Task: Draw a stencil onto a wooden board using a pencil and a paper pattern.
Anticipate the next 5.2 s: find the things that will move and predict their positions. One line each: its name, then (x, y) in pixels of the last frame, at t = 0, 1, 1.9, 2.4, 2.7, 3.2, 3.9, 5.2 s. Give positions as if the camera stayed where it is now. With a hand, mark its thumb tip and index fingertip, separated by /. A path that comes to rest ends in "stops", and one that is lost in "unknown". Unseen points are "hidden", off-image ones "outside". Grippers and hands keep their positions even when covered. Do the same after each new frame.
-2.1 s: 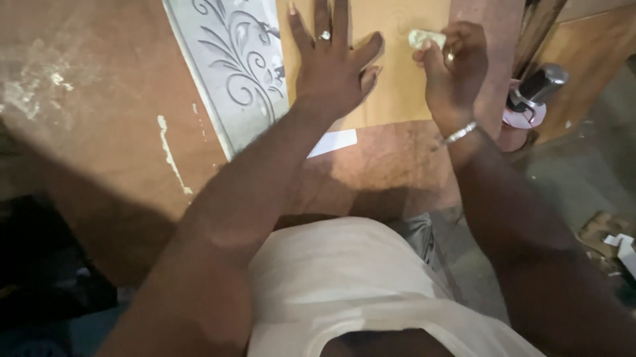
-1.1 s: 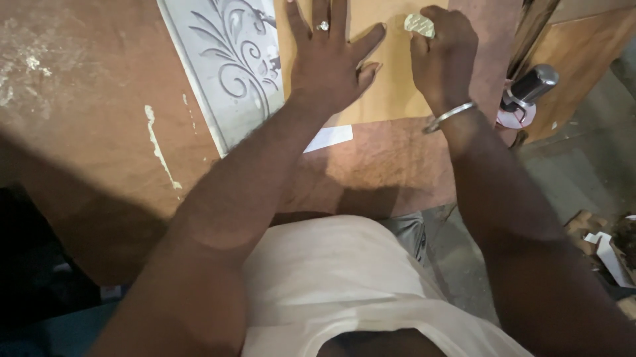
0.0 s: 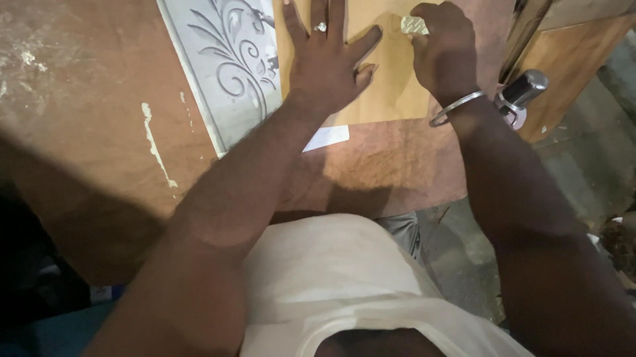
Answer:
small whitish eraser: (414, 26) (410, 35) (410, 13) (428, 20) (439, 25) (357, 161) (421, 39) (407, 34)
right hand: (415, 37)/(414, 20) (408, 45)/(416, 23) (419, 19)/(417, 6) (420, 13)/(420, 8) (436, 36)/(447, 11) (365, 168)/(358, 146) (419, 45)/(423, 28) (410, 41)/(405, 28)

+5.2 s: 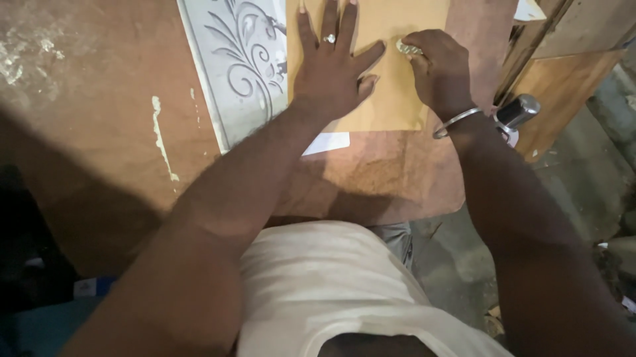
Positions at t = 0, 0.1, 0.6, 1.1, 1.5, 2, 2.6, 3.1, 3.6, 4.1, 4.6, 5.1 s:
small whitish eraser: (408, 48) (408, 47) (407, 44) (423, 45) (418, 52) (413, 54) (411, 56) (409, 53) (438, 39) (305, 214) (294, 218) (294, 218)
right hand: (411, 54)/(407, 42) (409, 55)/(407, 42) (409, 50)/(406, 39) (426, 52)/(422, 43) (413, 58)/(420, 42) (405, 58)/(416, 45) (403, 60)/(415, 46) (408, 59)/(410, 39) (421, 56)/(431, 35) (321, 214)/(313, 203) (345, 230)/(337, 219) (352, 234)/(341, 220)

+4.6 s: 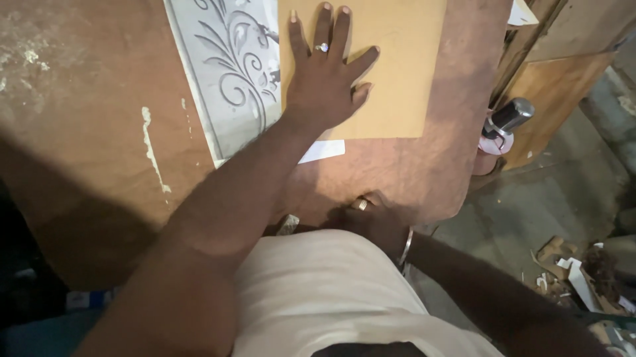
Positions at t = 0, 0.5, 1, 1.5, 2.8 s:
thin tan wooden board: (360, 61) (360, 61) (360, 61) (373, 57) (386, 65)
red and black pencil: hidden hidden (356, 227) (438, 188) (433, 80)
left hand: (368, 88)/(373, 48) (370, 88)/(375, 47) (370, 95)/(376, 55) (348, 89)/(371, 60) (351, 103)/(366, 44)
right hand: (342, 236)/(334, 225) (349, 241)/(338, 226) (369, 238)/(366, 222) (412, 201)/(411, 192) (391, 82)/(393, 79)

